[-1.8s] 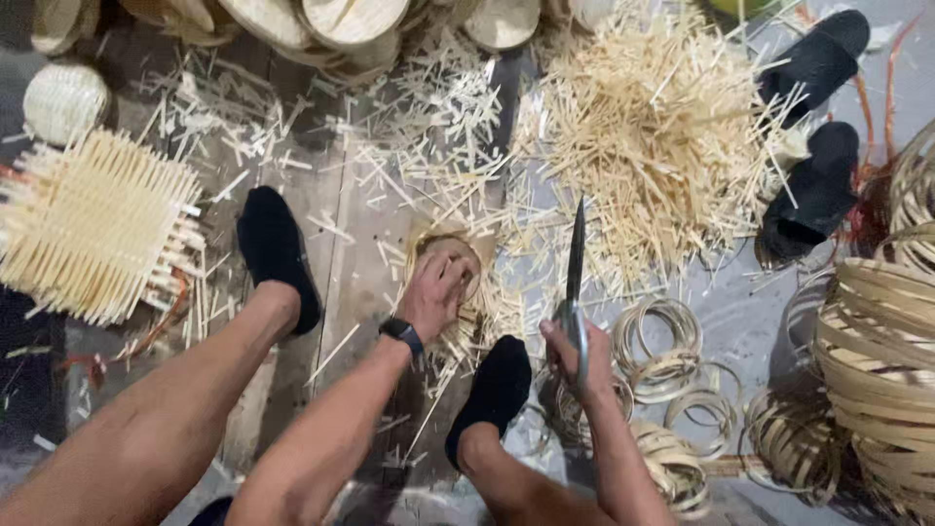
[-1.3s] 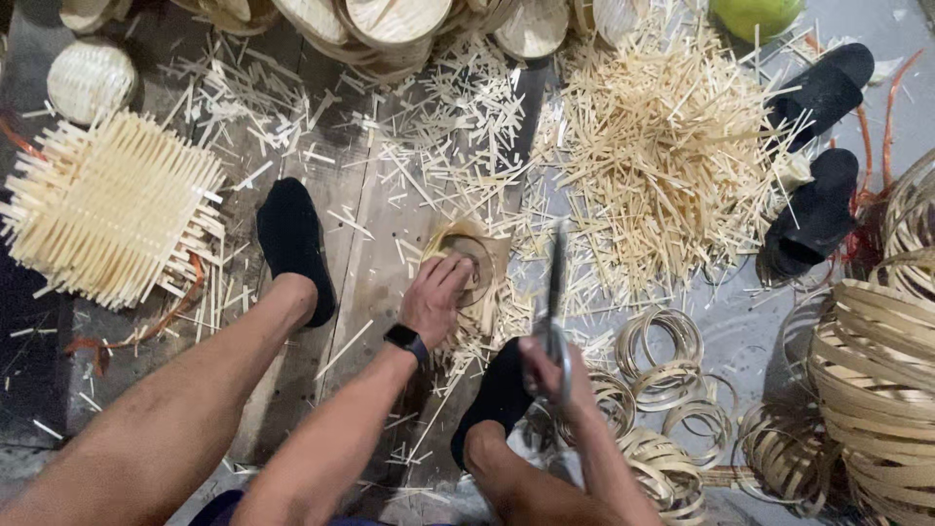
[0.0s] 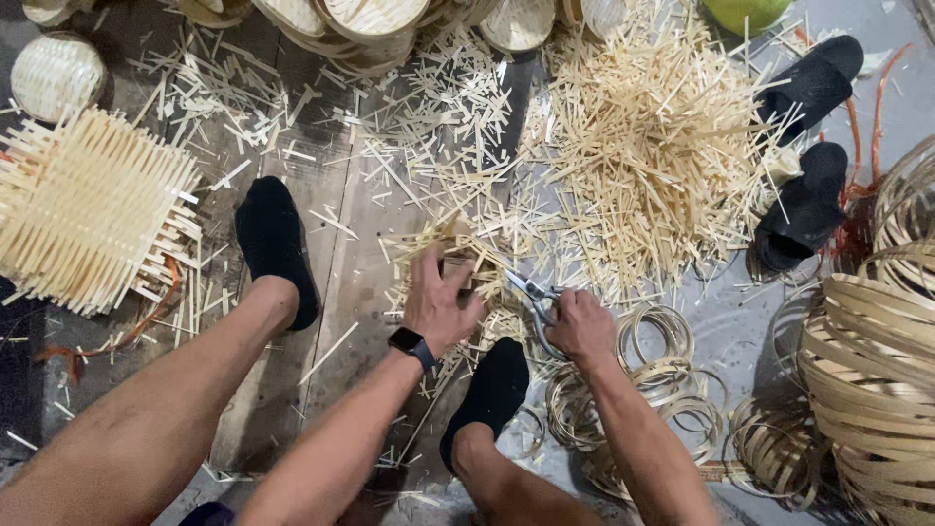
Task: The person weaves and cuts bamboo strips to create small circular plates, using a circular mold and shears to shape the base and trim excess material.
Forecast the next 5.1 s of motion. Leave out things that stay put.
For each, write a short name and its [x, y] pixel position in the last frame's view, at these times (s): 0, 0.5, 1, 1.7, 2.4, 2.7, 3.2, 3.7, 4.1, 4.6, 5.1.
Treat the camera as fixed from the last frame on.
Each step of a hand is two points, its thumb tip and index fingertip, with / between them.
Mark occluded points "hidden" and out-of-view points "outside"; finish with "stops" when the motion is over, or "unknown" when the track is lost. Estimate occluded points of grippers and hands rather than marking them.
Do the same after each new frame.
metal shears: [532, 295] [522, 287] [518, 290] [529, 293] [530, 285] [585, 282] [587, 265] stops
round wooden mold with square handle: [459, 273] [458, 270] [462, 286] [457, 284] [452, 273] [457, 280] [462, 304] [462, 296] [465, 297] [490, 308] [494, 312]
round woven bamboo plate: [453, 260] [454, 259] [458, 268] [453, 270] [451, 264] [456, 271] [461, 295] [461, 287] [461, 282] [488, 283] outside
left hand: [470, 295]/[471, 262] [463, 289]/[453, 255] [456, 300]/[477, 273] [469, 301]/[470, 273] [449, 300]/[473, 285] [451, 269]/[439, 242] [443, 280]/[433, 270] [440, 309]/[446, 312] [439, 304]/[436, 300] [487, 268]/[486, 271] outside
right hand: [552, 310]/[566, 305] [540, 310]/[563, 299] [534, 311]/[559, 302] [540, 312]/[561, 304] [549, 298]/[563, 292] [564, 307]/[608, 300] [494, 290]/[495, 293] [488, 313]/[493, 320] [492, 310]/[493, 319] [489, 305]/[491, 302] [517, 317]/[500, 316]

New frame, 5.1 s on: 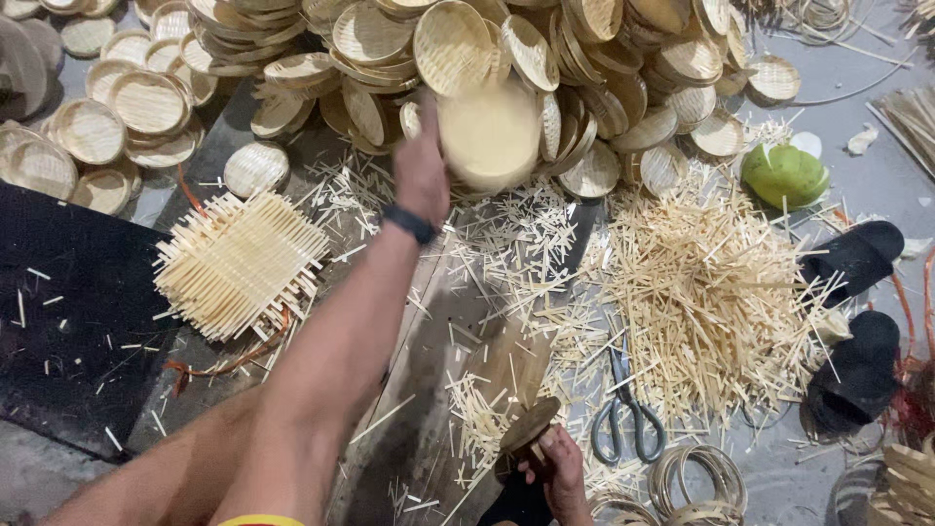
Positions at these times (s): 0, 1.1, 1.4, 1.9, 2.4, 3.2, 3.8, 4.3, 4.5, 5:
round wooden mold with square handle: [529, 427] [514, 384] [514, 378] hidden hidden hidden hidden hidden hidden hidden
woven bamboo mat: [241, 263] [256, 260] [247, 230] [500, 375] [494, 375] [492, 367] [501, 362] [515, 376] stops
thin bamboo ring: hidden hidden hidden hidden hidden hidden outside [674, 495] [650, 469] [572, 480]
left hand: [422, 99]/[459, 113] [238, 298]/[229, 301] [223, 242]/[213, 249] [464, 361]/[452, 347] [461, 367]/[440, 330] [477, 403]/[507, 381] [488, 409]/[517, 378] [608, 400]/[605, 386] [630, 397]/[629, 411] [559, 328]/[547, 400]
right hand: [551, 435]/[534, 433] [531, 414]/[521, 431] [533, 407]/[523, 420] [536, 400]/[529, 392] [522, 400]/[525, 387] [523, 394]/[526, 385] outside [727, 475]/[725, 458] [675, 424]/[693, 414] [552, 412]/[569, 398]

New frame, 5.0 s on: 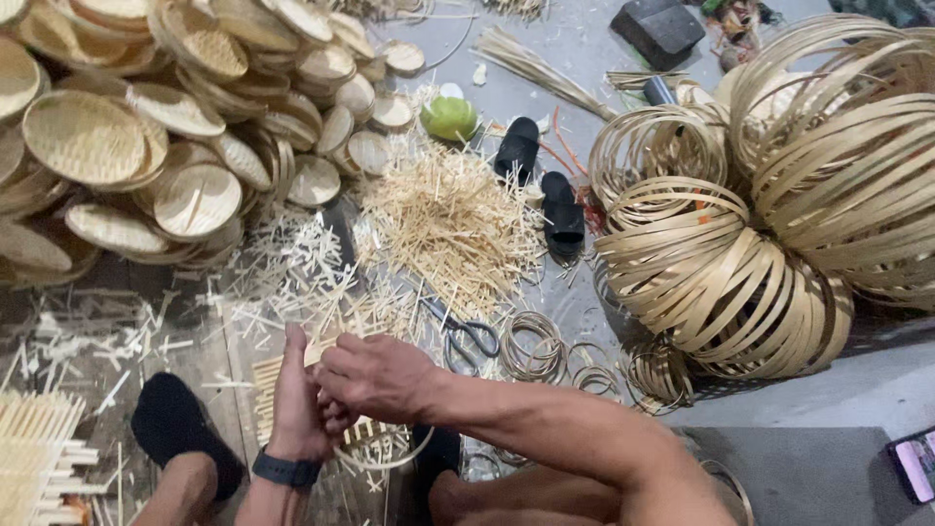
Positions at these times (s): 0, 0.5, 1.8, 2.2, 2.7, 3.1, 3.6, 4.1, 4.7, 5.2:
thin bamboo ring: [377, 424] [298, 375] [318, 372] [329, 392] [332, 391] [332, 390] [333, 392] [345, 384] [340, 397] [344, 395]
left hand: [285, 329]/[314, 388] [269, 334]/[284, 350] [281, 377]/[278, 376] [289, 395]/[285, 383] [295, 404]/[286, 393] [295, 403]/[284, 398] [296, 401]/[289, 402] [328, 363]/[323, 349] [331, 356]/[328, 370] [324, 364]/[320, 367]
right hand: [328, 392]/[334, 372] [338, 320]/[337, 323] [351, 358]/[356, 357] [360, 377]/[367, 368] [361, 372]/[365, 363] [359, 371]/[363, 361] [362, 374]/[367, 365] [343, 420]/[350, 442] [355, 362]/[360, 369] [391, 313]/[397, 324]

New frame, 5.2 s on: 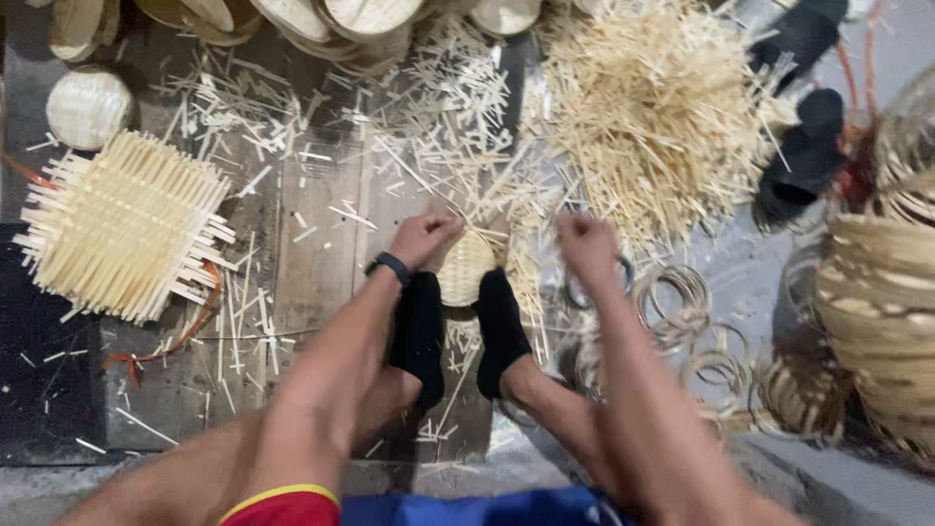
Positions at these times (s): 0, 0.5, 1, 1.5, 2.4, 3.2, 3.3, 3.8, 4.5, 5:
metal shears: [592, 270] [586, 259] [588, 294] [536, 280] [537, 265] [559, 266] [545, 262] [548, 269] [560, 277] [554, 269]
round wooden mold with square handle: hidden [450, 274] [466, 243] [472, 263] [480, 271] [487, 266] [495, 270] [488, 264] [488, 262] [491, 271]
woven bamboo mat: [467, 267] [462, 271] [461, 227] [478, 243] [509, 251] [523, 249] [535, 254] [549, 264] [555, 269] [542, 260]
left hand: [460, 229]/[453, 228] [429, 307]/[436, 303] [472, 273]/[481, 252] [468, 279]/[460, 242] [456, 276]/[485, 249] [486, 282]/[491, 248] [489, 284]/[498, 252] [484, 284]/[500, 254] [488, 287]/[498, 260] [481, 278]/[490, 245]
right hand: [556, 211]/[556, 225] [589, 301]/[614, 282] [562, 315]/[579, 316] [535, 304]/[562, 284] [550, 283]/[566, 266] [560, 283]/[579, 269] [555, 292]/[570, 276] [554, 292]/[563, 277] [545, 298]/[570, 286] [545, 291]/[569, 276]

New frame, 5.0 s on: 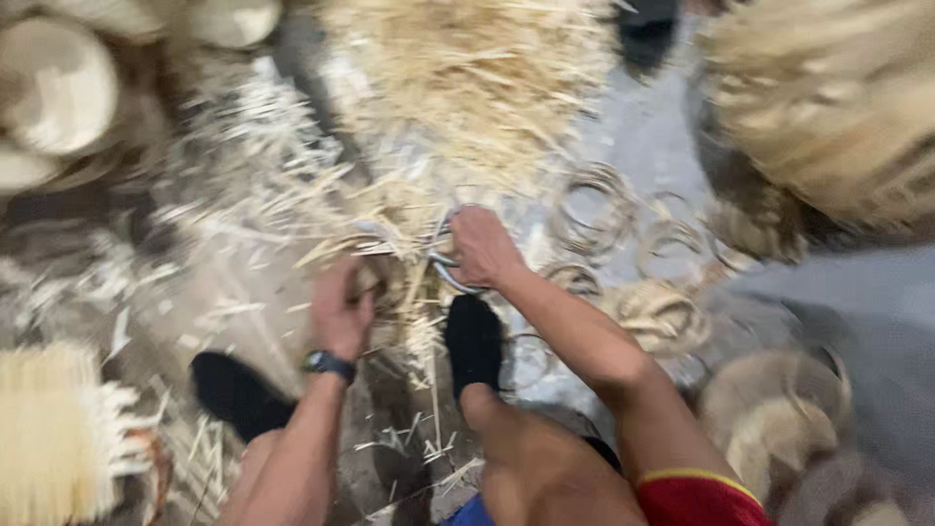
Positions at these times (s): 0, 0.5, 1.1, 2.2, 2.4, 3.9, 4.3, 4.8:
metal shears: [424, 248] [420, 246] [485, 193] [480, 187] stops
round wooden mold with square handle: [373, 281] [376, 284] [366, 283] [381, 297] [382, 302] [376, 300] [362, 290] [356, 285]
woven bamboo mat: [368, 267] [370, 273] [368, 275] [378, 291] [378, 294] hidden hidden hidden
thin bamboo ring: hidden hidden [370, 281] [382, 298] [383, 303] hidden hidden hidden
woven bamboo mat: [51, 431] [51, 431] [51, 431] [51, 431] [51, 431] [51, 431] [51, 439] [14, 420]
left hand: [368, 291]/[354, 258] [357, 299]/[369, 269] [328, 268]/[312, 258] [362, 313]/[371, 317] [361, 313]/[367, 318] [361, 284]/[364, 280] [118, 391]/[76, 401] [7, 481]/[3, 495]
right hand: [447, 263]/[461, 235] [442, 260]/[459, 225] [490, 227]/[505, 192] [410, 291]/[420, 296] [412, 292]/[421, 292] [398, 277]/[375, 290] [399, 283]/[402, 297] [405, 284]/[403, 297]

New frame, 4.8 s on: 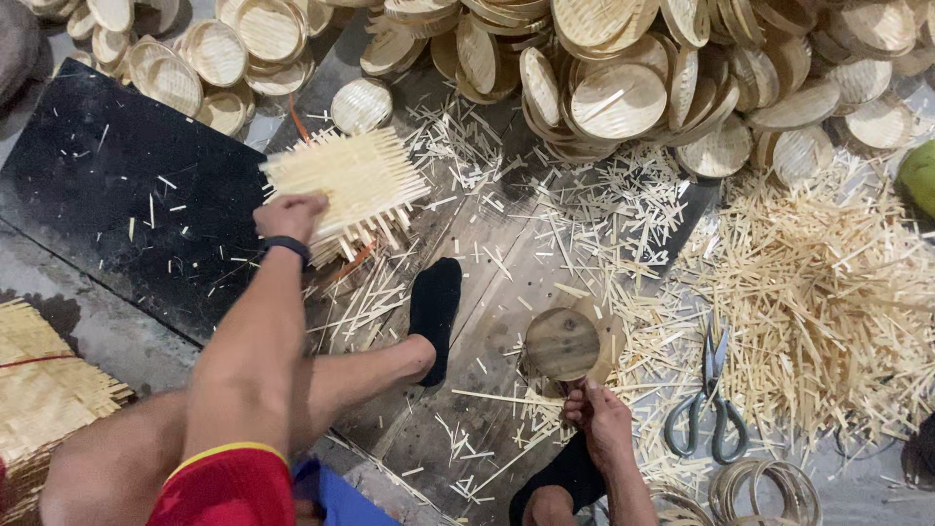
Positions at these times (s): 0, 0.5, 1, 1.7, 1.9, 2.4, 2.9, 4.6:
woven bamboo mat: [348, 178] [542, 298] [553, 335] [556, 328] [558, 327] [562, 336] [587, 344] [587, 344]
woven bamboo mat: hidden [462, 195] [515, 222] stops
left hand: [322, 200]/[310, 202] [492, 284]/[484, 276] [508, 328]/[492, 292] [523, 358]/[508, 354] [524, 359]/[521, 355] [521, 364]/[517, 358] [486, 335]/[478, 340] [642, 259]/[659, 273]
right hand: [592, 383]/[577, 387] [627, 369]/[604, 356] [580, 370]/[584, 358] [577, 364]/[584, 354] [578, 365]/[583, 353] [716, 441]/[726, 440] outside [654, 313]/[665, 342]

